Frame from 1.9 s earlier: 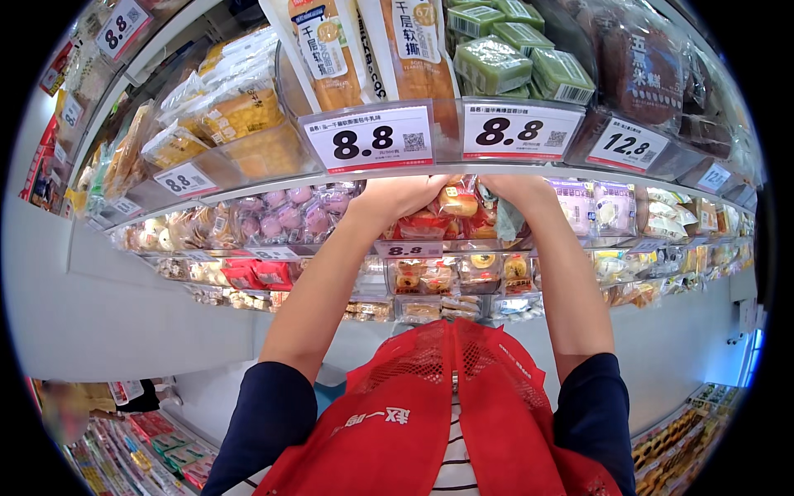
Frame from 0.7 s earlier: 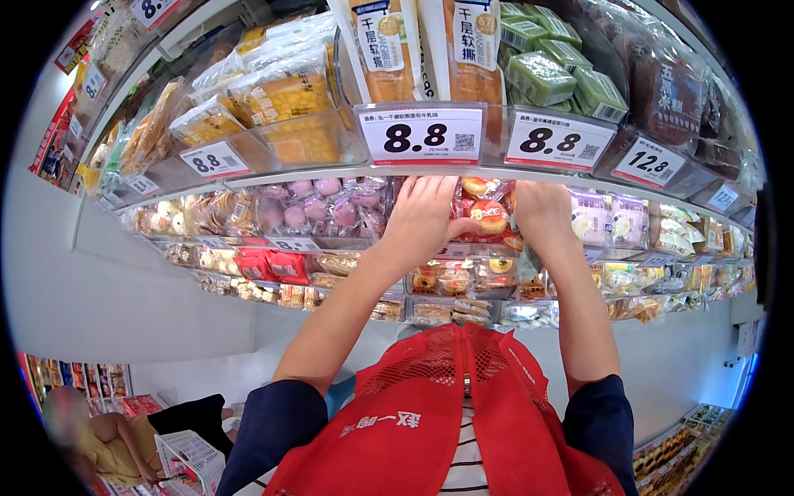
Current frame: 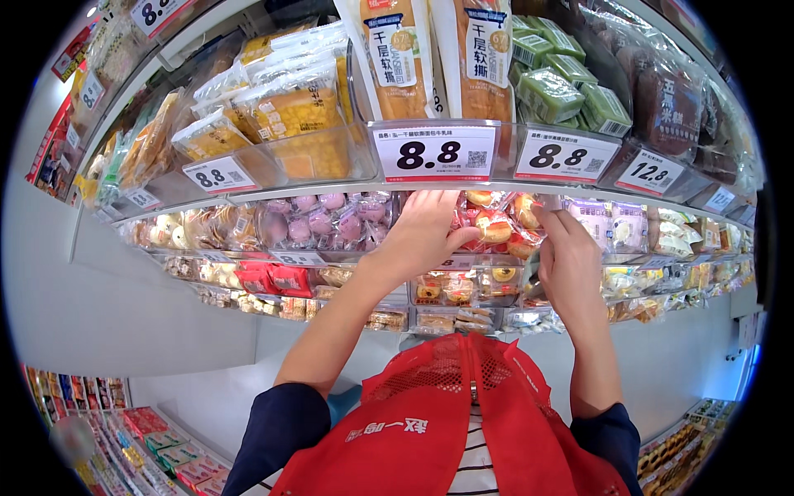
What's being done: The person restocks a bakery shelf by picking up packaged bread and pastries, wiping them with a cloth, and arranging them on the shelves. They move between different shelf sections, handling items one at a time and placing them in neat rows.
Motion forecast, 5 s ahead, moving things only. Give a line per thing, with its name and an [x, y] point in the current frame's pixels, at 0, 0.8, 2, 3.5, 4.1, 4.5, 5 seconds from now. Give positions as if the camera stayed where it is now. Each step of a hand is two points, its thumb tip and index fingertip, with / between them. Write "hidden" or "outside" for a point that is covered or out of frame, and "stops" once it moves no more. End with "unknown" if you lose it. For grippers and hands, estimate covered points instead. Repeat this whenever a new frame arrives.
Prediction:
gray-green cleaning cloth: [532, 269] hidden hidden hidden hidden [518, 280] [511, 290]
left hand: [475, 235]/[464, 185] [428, 230]/[453, 194] [430, 219]/[444, 197] [459, 209]/[456, 195] [491, 206]/[479, 197] [483, 207]/[483, 183] [484, 205]/[483, 173]
right hand: [542, 243]/[536, 212] [503, 248]/[506, 230] [481, 256]/[482, 244] [531, 259]/[532, 241] [531, 261]/[527, 242] [535, 261]/[533, 243] [530, 254]/[528, 237]

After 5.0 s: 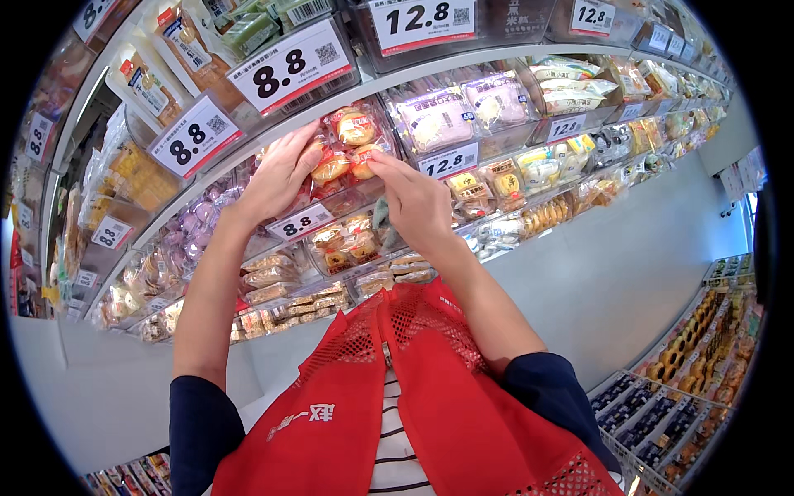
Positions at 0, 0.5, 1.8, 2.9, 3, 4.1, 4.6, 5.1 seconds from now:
gray-green cleaning cloth: [385, 223] [451, 257] [491, 265] [492, 197] [493, 177] [543, 204] [507, 169] [500, 165]
red-wrapped round pastry: [329, 166] [337, 152] stops
purple bread packet: hidden hidden hidden [442, 99] [450, 101] [513, 127] [493, 100] [489, 99]
left hand: [320, 156]/[316, 128] [414, 124]/[413, 92] [394, 57]/[387, 45] [389, 63]/[392, 62] [405, 70]/[406, 70] [480, 129]/[474, 119] [488, 131]/[445, 80] [483, 132]/[451, 103]
right hand: [388, 179]/[375, 163] [461, 224]/[452, 207] [499, 239]/[492, 224] [496, 165]/[495, 148] [499, 139]/[501, 121] [541, 150]/[540, 139] [510, 114]/[503, 114] [496, 115]/[510, 103]

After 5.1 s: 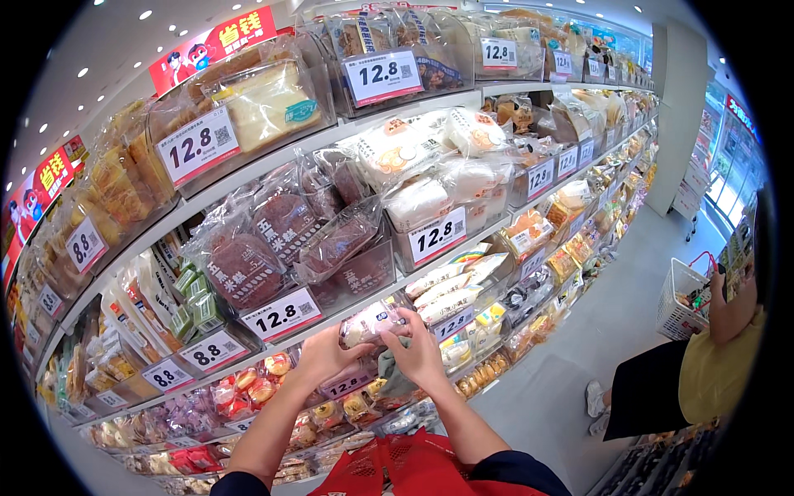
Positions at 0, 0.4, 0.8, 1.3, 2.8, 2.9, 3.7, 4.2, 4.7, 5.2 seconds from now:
gray-green cleaning cloth: [395, 372] [402, 370] [435, 389] [505, 404] [491, 155] [495, 159] [500, 137] [521, 129] [588, 148] [567, 161]
cow-print bag of toast: hidden hidden hidden hidden hidden hidden [483, 116] [504, 113] [557, 119] [534, 137]
left hand: [374, 351]/[351, 327] [383, 355]/[362, 307] [387, 356]/[369, 308] [381, 354]/[366, 303] [443, 357]/[422, 324] [444, 356]/[424, 324] [452, 336]/[442, 309] [464, 334]/[461, 311] [509, 291]/[515, 270] [550, 160]/[547, 126]
right hand: [385, 333]/[402, 313] [396, 343]/[408, 319] [432, 360]/[437, 344] [511, 378]/[518, 367] [461, 119]/[467, 111] [465, 122]/[471, 114] [498, 116]/[497, 110] [521, 107]/[518, 104] [573, 112]/[576, 113] [554, 144]/[552, 142]

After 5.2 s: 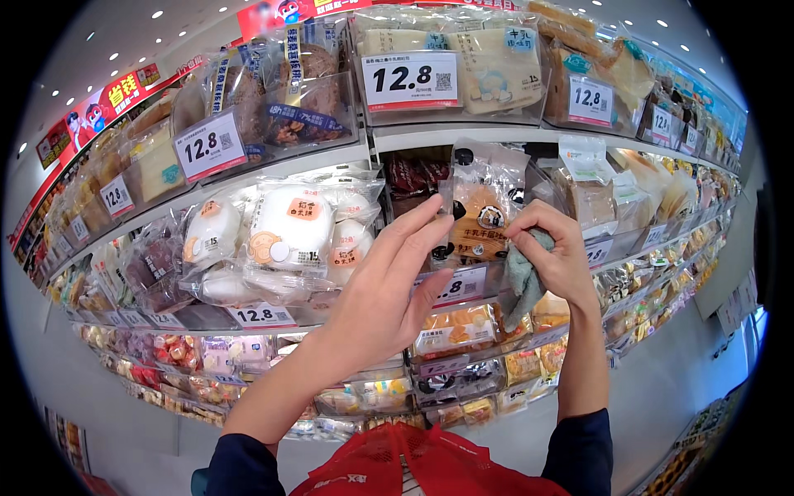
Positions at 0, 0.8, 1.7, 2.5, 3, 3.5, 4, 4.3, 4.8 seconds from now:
gray-green cleaning cloth: [524, 273] [499, 225] [541, 230] [588, 238] [581, 242] [588, 245] [606, 267] [625, 268] [636, 273]
cow-print bag of toast: [481, 218] [461, 230] [472, 225] [472, 223] [463, 223] stops
cow-print bag of toast: hidden hidden [526, 191] [560, 194] [553, 204] [558, 209] [580, 221] [594, 223] [602, 222]
left hand: [445, 279]/[454, 224] [464, 251]/[465, 198] [459, 243]/[466, 196] [462, 218]/[463, 176] [446, 211]/[453, 174] [447, 215]/[457, 178] [467, 212]/[473, 178] [512, 227]/[510, 192] [552, 217]/[545, 189]
right hand: [515, 238]/[511, 235] [480, 166]/[513, 154] [541, 173]/[563, 151] [590, 168]/[598, 150] [581, 172]/[589, 147] [586, 174]/[591, 143] [612, 183]/[608, 154] [628, 185]/[621, 151] [643, 185]/[632, 147]

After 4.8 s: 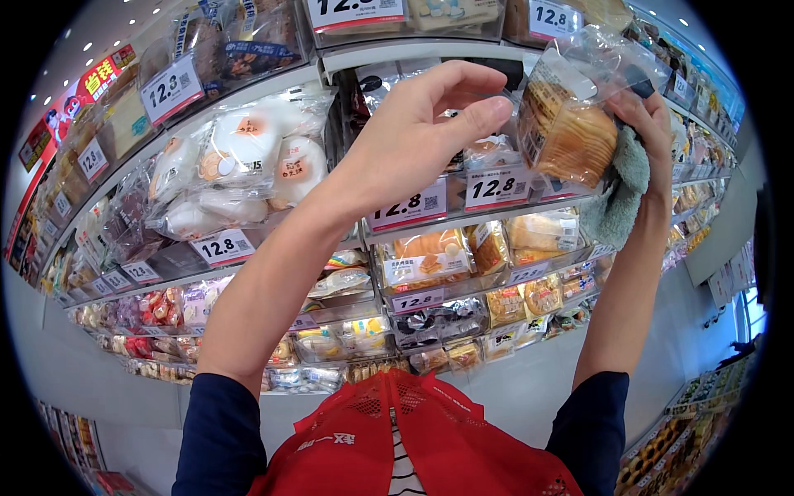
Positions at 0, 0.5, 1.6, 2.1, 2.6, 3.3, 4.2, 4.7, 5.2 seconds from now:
gray-green cleaning cloth: [618, 192] [615, 199] [500, 350] [481, 357] [489, 341] [537, 167] [437, 357] [381, 431] [372, 453]
cow-print bag of toast: [418, 137] [418, 137] [418, 137] [418, 137] [418, 137] [434, 133] hidden hidden hidden
cow-print bag of toast: [572, 130] [561, 139] [451, 313] [430, 318] [443, 296] [493, 129] hidden hidden hidden
left hand: [503, 109]/[500, 91] [516, 122]/[509, 94] [447, 339]/[437, 283] [395, 281]/[439, 293] [407, 270]/[436, 255] [434, 160]/[453, 121] [247, 346]/[246, 326] [214, 444]/[217, 443] outside
right hand: [616, 94]/[603, 62] [610, 100]/[597, 69] [489, 274]/[483, 257] [473, 299]/[490, 258] [487, 287]/[487, 276] [516, 108]/[513, 104] unknown

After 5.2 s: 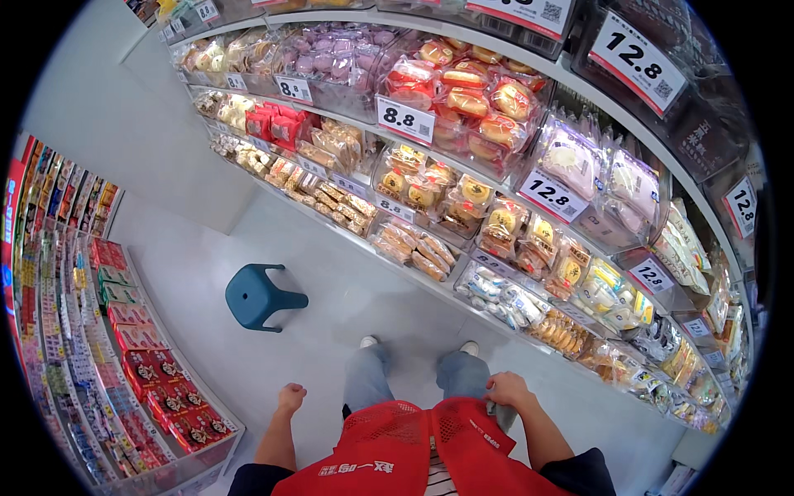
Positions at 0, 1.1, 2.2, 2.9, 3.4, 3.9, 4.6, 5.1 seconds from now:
gray-green cleaning cloth: [500, 412] [428, 419] [474, 386] [460, 382] [437, 379] [430, 375] [422, 363] [424, 368]
teal plastic stool: [261, 298] [273, 291] [406, 350] stops
left hand: [302, 391]/[297, 389] [256, 290]/[241, 277] [381, 365]/[385, 356] [425, 255]/[429, 247] [431, 242]/[428, 239] [435, 229]/[432, 229] [429, 260]/[430, 248] [432, 255]/[434, 244]
right hand: [483, 398]/[490, 388] [441, 385]/[467, 382] [493, 360]/[513, 368] [480, 362]/[491, 360] [450, 359]/[457, 356] [443, 350]/[451, 348] [430, 336]/[437, 333] [432, 344]/[439, 339]

